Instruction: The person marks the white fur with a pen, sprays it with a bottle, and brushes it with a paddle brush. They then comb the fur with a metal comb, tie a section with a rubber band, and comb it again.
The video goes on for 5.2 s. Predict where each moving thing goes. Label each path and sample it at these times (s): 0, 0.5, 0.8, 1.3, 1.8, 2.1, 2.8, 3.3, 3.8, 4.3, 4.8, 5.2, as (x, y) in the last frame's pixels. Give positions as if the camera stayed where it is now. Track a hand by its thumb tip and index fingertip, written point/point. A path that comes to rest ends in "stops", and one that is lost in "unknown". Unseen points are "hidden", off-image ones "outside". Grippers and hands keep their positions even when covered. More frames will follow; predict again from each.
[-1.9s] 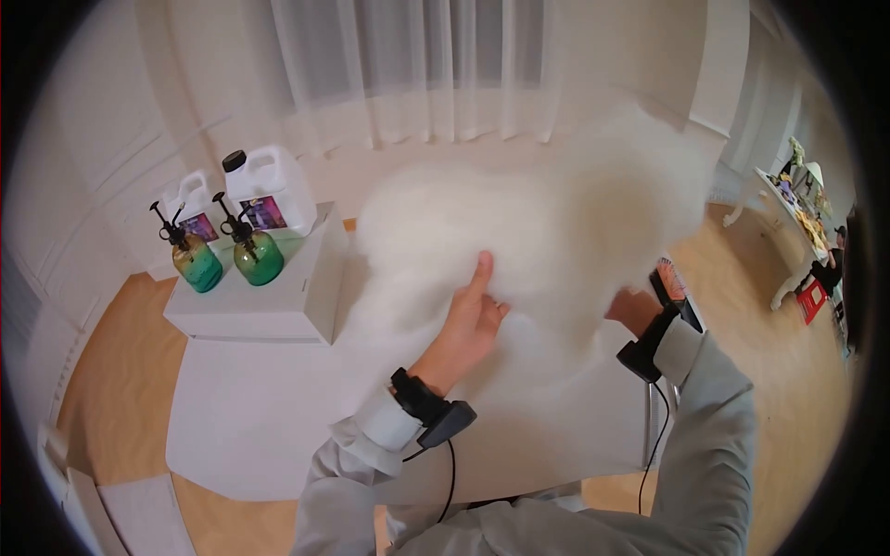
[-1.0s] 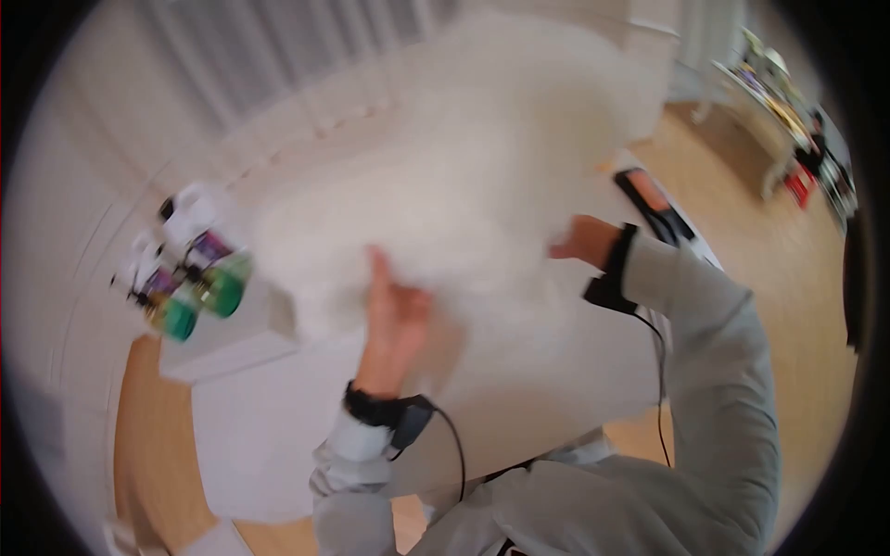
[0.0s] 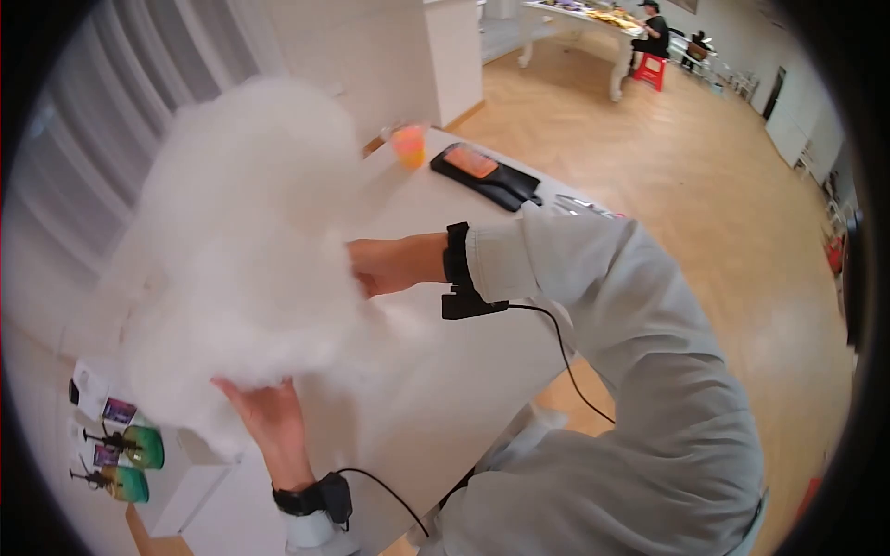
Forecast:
metal comb: (543, 311) (543, 311) (543, 311) (544, 305) (536, 289) (513, 259) (280, 212) (247, 180) (271, 258) (326, 341) (219, 207) (289, 295)
fluffy white fur dog model: (243, 264) (255, 277) (255, 277) (255, 277) (255, 277) (255, 277) (243, 285) (231, 285) (234, 284) (225, 288) (235, 278) (221, 290)
left hand: (211, 374)/(233, 341) (242, 402)/(276, 368) (244, 438)/(265, 397) (250, 516)/(236, 470) (268, 512)/(258, 453) (256, 501)/(239, 431) (240, 329)/(262, 292) (159, 295)/(272, 231) (163, 293)/(274, 228) (167, 295)/(286, 237) (288, 283)/(302, 279) (289, 312)/(289, 284)
right hand: (318, 268)/(312, 276) (533, 254)/(542, 242) (535, 329)/(553, 307) (547, 318)/(552, 290) (552, 302)/(550, 289) (528, 276)/(527, 269) (358, 178)/(253, 187) (334, 167)/(215, 163) (334, 262)/(245, 258) (358, 316)/(317, 327) (294, 182)/(196, 193) (347, 268)/(242, 282)

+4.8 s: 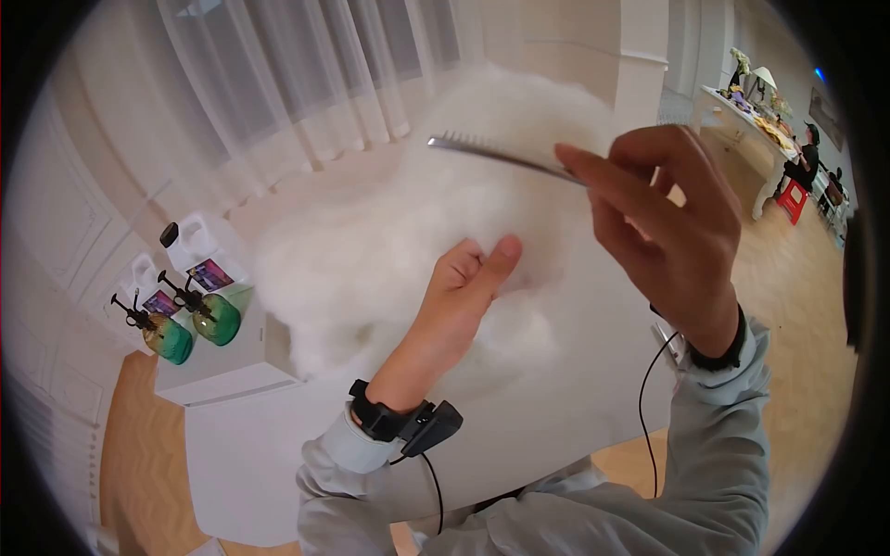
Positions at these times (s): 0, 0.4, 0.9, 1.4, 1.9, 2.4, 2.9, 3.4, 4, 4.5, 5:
metal comb: (542, 165) (554, 262) (570, 314) (563, 335) (550, 272) (564, 265) (616, 240) (565, 322) (560, 359) (548, 410) (653, 348)
fluffy white fur dog model: (438, 222) (430, 226) (448, 221) (452, 219) (444, 225) (437, 232) (450, 237) (450, 237) (457, 229) (468, 197) (475, 205)
left hand: (511, 252)/(514, 255) (513, 275)/(515, 254) (483, 265)/(517, 257) (474, 257)/(520, 255) (513, 296)/(547, 289) (489, 325)/(513, 279) (428, 461)/(441, 433) (448, 402)/(458, 372) (459, 263)/(508, 256) (428, 234)/(509, 231) (429, 240)/(518, 235)
right hand: (615, 187)/(579, 152) (611, 265)/(569, 233) (604, 292)/(593, 295) (600, 317)/(582, 316) (607, 275)/(566, 256) (606, 271)/(584, 249) (620, 262)/(617, 247) (610, 307)/(595, 302) (593, 348)/(585, 348) (584, 405)/(582, 399) (653, 365)/(658, 356)

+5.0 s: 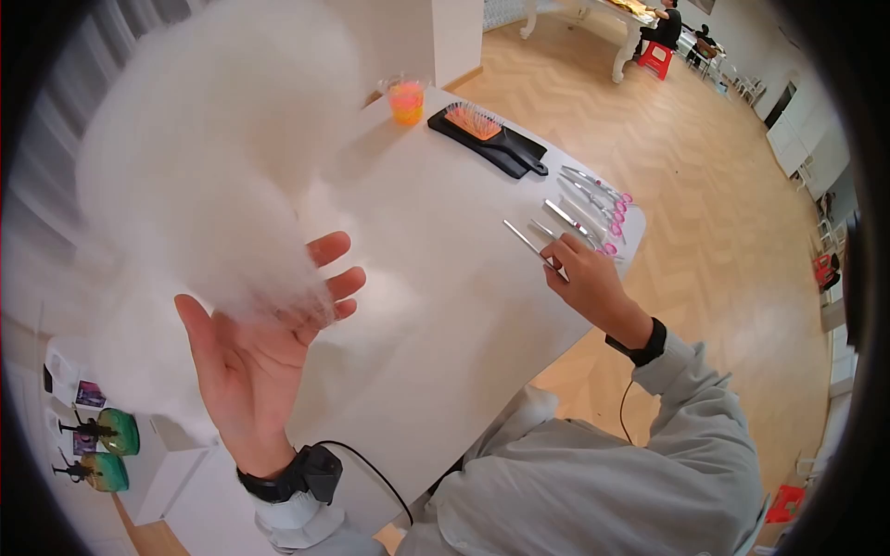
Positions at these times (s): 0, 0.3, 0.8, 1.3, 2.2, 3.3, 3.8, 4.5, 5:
fluffy white fur dog model: (209, 208) (210, 217) (217, 222) (216, 228) (215, 233) hidden (224, 213) (223, 215) (218, 219)
left hand: (158, 295)/(268, 218) (159, 299)/(270, 223) (388, 327)/(392, 293) (391, 328)/(397, 295) (383, 345)/(394, 314) unknown
right hand: (547, 270)/(549, 259) (543, 267)/(546, 257) (537, 271)/(542, 263) (537, 271)/(534, 262) (376, 87)/(387, 82) (424, 75)/(433, 82) (424, 77)/(426, 84) (421, 74)/(425, 78) (404, 77)/(414, 85)

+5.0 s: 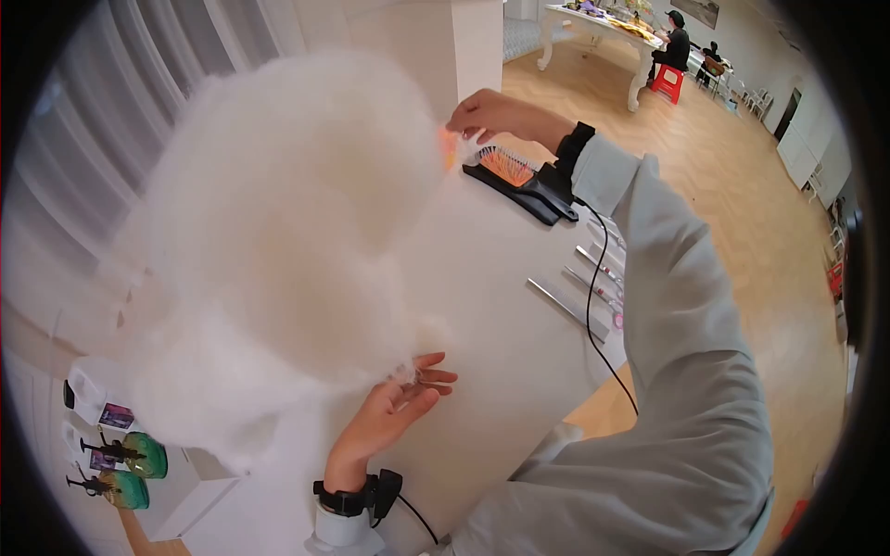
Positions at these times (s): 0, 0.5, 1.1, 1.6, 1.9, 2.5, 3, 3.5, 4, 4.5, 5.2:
clear plastic cup lid: (456, 143) (467, 211) stops
yellow rubber band: hidden hidden hidden hidden hidden hidden (446, 83) (469, 99) (396, 409) (393, 408) (420, 356)
left hand: (438, 392)/(442, 357) (438, 393)/(444, 358) (440, 391)/(445, 359) (437, 392)/(442, 358) (437, 392)/(444, 358) (438, 393)/(443, 357) (442, 395)/(446, 361) (439, 423)/(445, 380) (393, 418)/(388, 412) (382, 417)/(381, 414) (314, 401)/(338, 372)
right hand: (448, 126)/(456, 134) (470, 217)/(475, 211) (445, 129)/(448, 124) (435, 131)/(434, 133) (434, 124)/(433, 124) (432, 120)/(437, 120) (436, 83)/(441, 88) (479, 91)/(470, 93) (405, 399)/(405, 392) (410, 405)/(409, 404) (434, 343)/(402, 347)

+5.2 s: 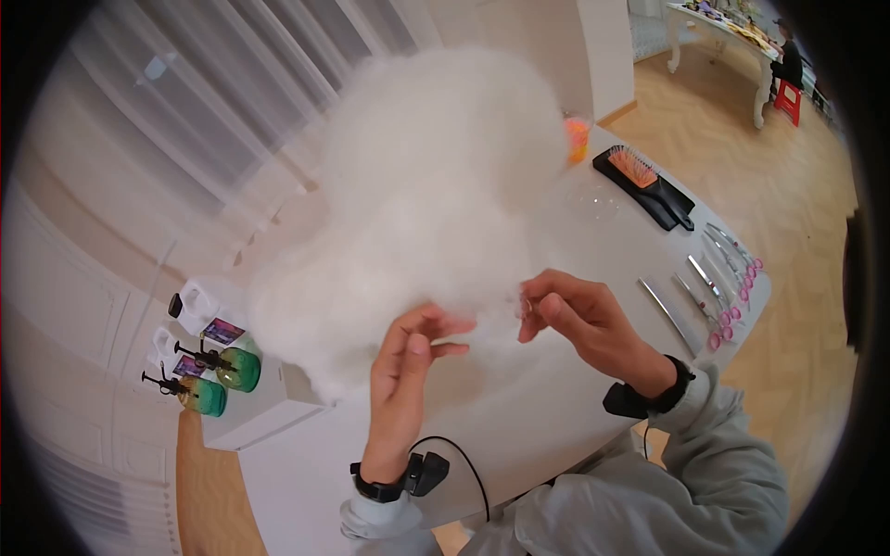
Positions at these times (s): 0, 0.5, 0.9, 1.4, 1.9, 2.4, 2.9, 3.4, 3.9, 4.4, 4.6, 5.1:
yellow rubber band: (524, 311) (483, 365) (529, 303) hidden hidden hidden (521, 343) (523, 289) (525, 330) (531, 349) (528, 348) (526, 337)
left hand: (425, 330)/(451, 313) (416, 235)/(517, 237) (484, 229)/(474, 270) (497, 295)/(473, 335) (523, 392)/(524, 375) (440, 298)/(514, 259) (461, 272)/(519, 296) (497, 297)/(512, 278) (512, 332)/(515, 315) (523, 359)/(516, 346) (517, 355)/(511, 346) (520, 359)/(523, 352)
right hand: (538, 301)/(510, 302) (490, 347)/(468, 370) (535, 293)/(516, 283) (500, 254)/(469, 291) (446, 308)/(453, 310) (504, 313)/(508, 340) (519, 348)/(520, 346) (536, 275)/(520, 275) (530, 319)/(523, 313) (543, 334)/(536, 328) (556, 330)/(543, 329) (535, 335)/(528, 311)

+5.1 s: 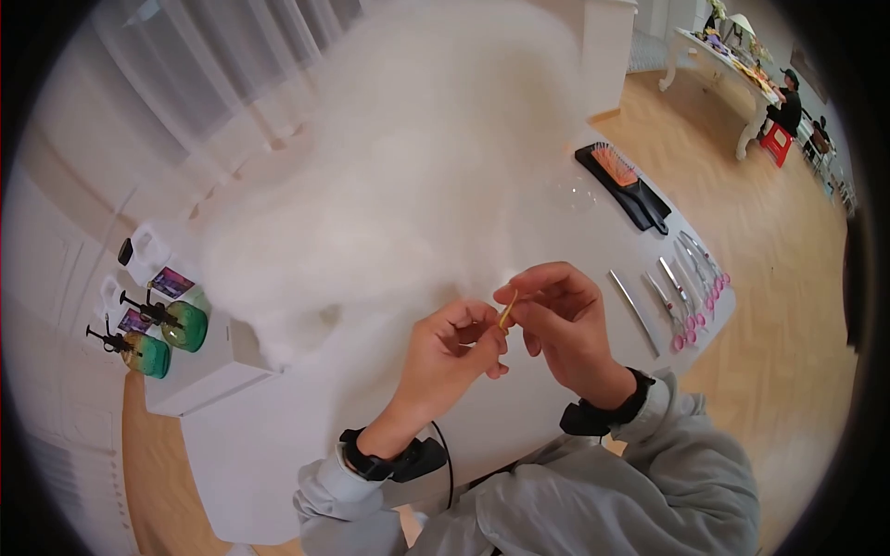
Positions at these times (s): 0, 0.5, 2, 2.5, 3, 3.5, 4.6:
yellow rubber band: (508, 310) (518, 337) (489, 240) (485, 240) (483, 246) (473, 237) (463, 238)
fluffy white fur dog model: (396, 188) (397, 186) (385, 181) (381, 180) (382, 178) (383, 184) (373, 184)
left hand: (497, 333)/(500, 326) (484, 335)/(493, 309) (465, 291)/(442, 277) (478, 297)/(475, 293) (461, 267)/(461, 264) (436, 247)/(436, 248) (434, 226)/(466, 244)
right hand: (519, 308)/(514, 282) (504, 316)/(491, 284) (475, 231)/(511, 223) (474, 227)/(506, 221) (475, 235)/(500, 227) (494, 238)/(503, 232) (516, 248)/(524, 239)

